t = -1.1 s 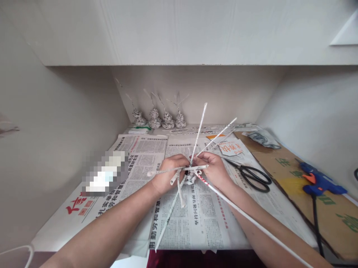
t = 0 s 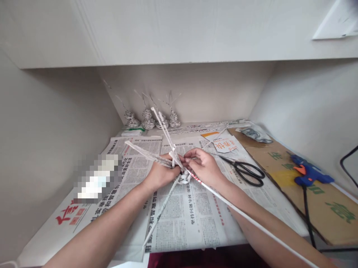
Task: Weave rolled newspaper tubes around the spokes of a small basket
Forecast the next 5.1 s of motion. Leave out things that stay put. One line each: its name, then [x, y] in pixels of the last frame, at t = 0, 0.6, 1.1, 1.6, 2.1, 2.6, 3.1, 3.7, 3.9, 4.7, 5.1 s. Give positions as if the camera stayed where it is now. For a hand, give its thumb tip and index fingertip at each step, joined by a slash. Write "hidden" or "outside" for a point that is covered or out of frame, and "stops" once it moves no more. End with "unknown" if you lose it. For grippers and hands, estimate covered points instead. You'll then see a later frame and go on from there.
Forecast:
small woven newspaper basket with spokes: [184, 175] [182, 175] [183, 175] [181, 177] [181, 178] [182, 176] [182, 177] [180, 177] [180, 176] [186, 165] [187, 164]
left hand: [184, 168]/[187, 163] [179, 165]/[180, 164] [183, 166]/[181, 163] [182, 174]/[182, 167] [180, 174]/[182, 170] [185, 167]/[181, 166] [184, 170]/[180, 164] [181, 167]/[180, 167] [181, 166]/[180, 168] [182, 172]/[187, 169] [181, 170]/[186, 167]
right hand: [187, 161]/[186, 158] [184, 169]/[182, 161] [184, 166]/[184, 163] [184, 165]/[184, 161] [184, 166]/[183, 162] [185, 165]/[185, 163] [185, 165]/[180, 161] [185, 166]/[182, 162] [184, 167]/[180, 164] [189, 154]/[189, 156] [191, 156]/[190, 157]

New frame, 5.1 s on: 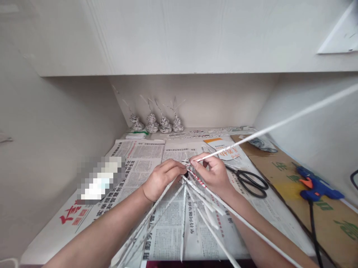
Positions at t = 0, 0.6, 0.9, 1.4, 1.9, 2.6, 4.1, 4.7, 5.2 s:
small woven newspaper basket with spokes: [188, 170] [185, 178] [184, 180] [177, 174] [180, 178] [183, 180] [184, 184] [182, 175] [184, 178]
left hand: [183, 176]/[187, 173] [183, 169]/[186, 168] [182, 169]/[182, 170] [173, 165]/[174, 164] [177, 168]/[180, 166] [180, 170]/[184, 170] [182, 172]/[184, 165] [178, 165]/[179, 166] [182, 170]/[184, 168]
right hand: [193, 162]/[191, 164] [187, 173]/[186, 172] [188, 170]/[186, 168] [189, 171]/[193, 180] [185, 169]/[184, 166] [188, 164]/[191, 165] [189, 168]/[188, 167] [194, 161]/[191, 160] [188, 166]/[187, 162]

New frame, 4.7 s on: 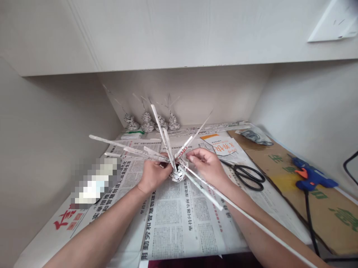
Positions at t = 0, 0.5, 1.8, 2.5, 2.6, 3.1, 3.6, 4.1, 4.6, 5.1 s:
small woven newspaper basket with spokes: [178, 173] [181, 175] [182, 181] [181, 181] [181, 181] [182, 182] [183, 183] [185, 185] [185, 189] [183, 188]
left hand: [174, 162]/[175, 163] [178, 168]/[180, 165] [179, 169]/[179, 170] [180, 168]/[178, 171] [180, 168]/[178, 170] [182, 171]/[184, 168] [183, 172]/[185, 174] [184, 177]/[188, 179] [187, 183]/[192, 185] [187, 183]/[195, 184]
right hand: [189, 157]/[187, 157] [184, 163]/[183, 159] [188, 170]/[185, 168] [187, 167]/[185, 168] [187, 166]/[185, 167] [185, 164]/[186, 164] [187, 159]/[190, 162] [186, 160]/[190, 161] [184, 164]/[186, 166] [183, 164]/[187, 167]

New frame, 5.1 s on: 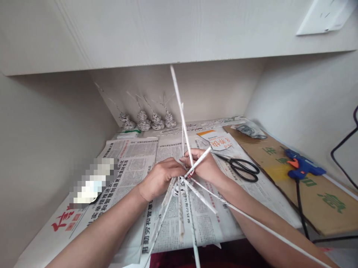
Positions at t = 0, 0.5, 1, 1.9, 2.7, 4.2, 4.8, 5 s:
small woven newspaper basket with spokes: [180, 183] [180, 185] [172, 167] [176, 172] stops
left hand: [184, 178]/[192, 179] [185, 178]/[191, 177] [166, 158]/[170, 158] [175, 161]/[175, 161] [175, 167]/[176, 161] [173, 163]/[174, 163] [172, 163]/[175, 164] [172, 161]/[174, 164]
right hand: [180, 160]/[184, 163] [177, 161]/[182, 165] [181, 160]/[177, 156] [180, 157]/[183, 158] [182, 162]/[179, 160] [183, 159]/[181, 159] [184, 160]/[179, 158] [184, 156]/[182, 155]

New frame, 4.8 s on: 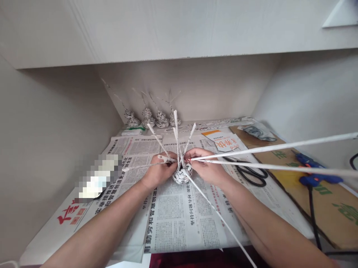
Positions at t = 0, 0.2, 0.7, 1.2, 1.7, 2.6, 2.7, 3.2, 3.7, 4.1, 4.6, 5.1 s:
left hand: [177, 162]/[180, 163] [176, 160]/[178, 163] [178, 164]/[181, 165] [178, 161]/[179, 160] [176, 160]/[178, 160] [177, 161]/[181, 160] [177, 161]/[181, 160] [174, 160]/[179, 160] [178, 162]/[181, 163] [175, 166]/[184, 166] [180, 167]/[184, 169] [179, 167]/[182, 165]
right hand: [189, 160]/[184, 158] [189, 156]/[187, 154] [187, 157]/[185, 160] [186, 159]/[181, 156] [187, 159]/[182, 158] [188, 153]/[189, 163] [186, 159]/[188, 163] [193, 155]/[187, 156] [185, 158]/[184, 158] [186, 160]/[181, 160] [186, 157]/[184, 158] [185, 155]/[186, 161]

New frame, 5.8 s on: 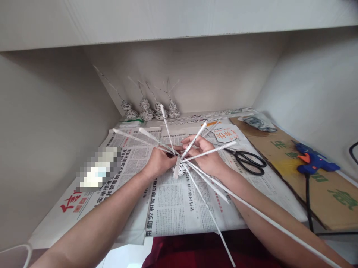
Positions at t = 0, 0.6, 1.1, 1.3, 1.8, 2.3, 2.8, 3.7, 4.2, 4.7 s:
small woven newspaper basket with spokes: [180, 165] [180, 162] [177, 159] [177, 157] [176, 151] [183, 152] [181, 148] [176, 146] [176, 146] [177, 157]
left hand: [183, 157]/[184, 152] [180, 154]/[177, 153] [174, 151]/[175, 150] [173, 149]/[174, 148] [171, 151]/[176, 149] [182, 160]/[186, 157] [179, 157]/[184, 153] [179, 156]/[181, 150] [178, 156]/[182, 151] [171, 148]/[176, 146]
right hand: [185, 148]/[184, 144] [187, 151]/[184, 148] [186, 149]/[184, 147] [186, 145]/[188, 145] [186, 147]/[187, 157] [187, 145]/[188, 144] [188, 145]/[186, 144] [187, 151]/[182, 140] [185, 153]/[179, 141] [179, 162]/[179, 143]

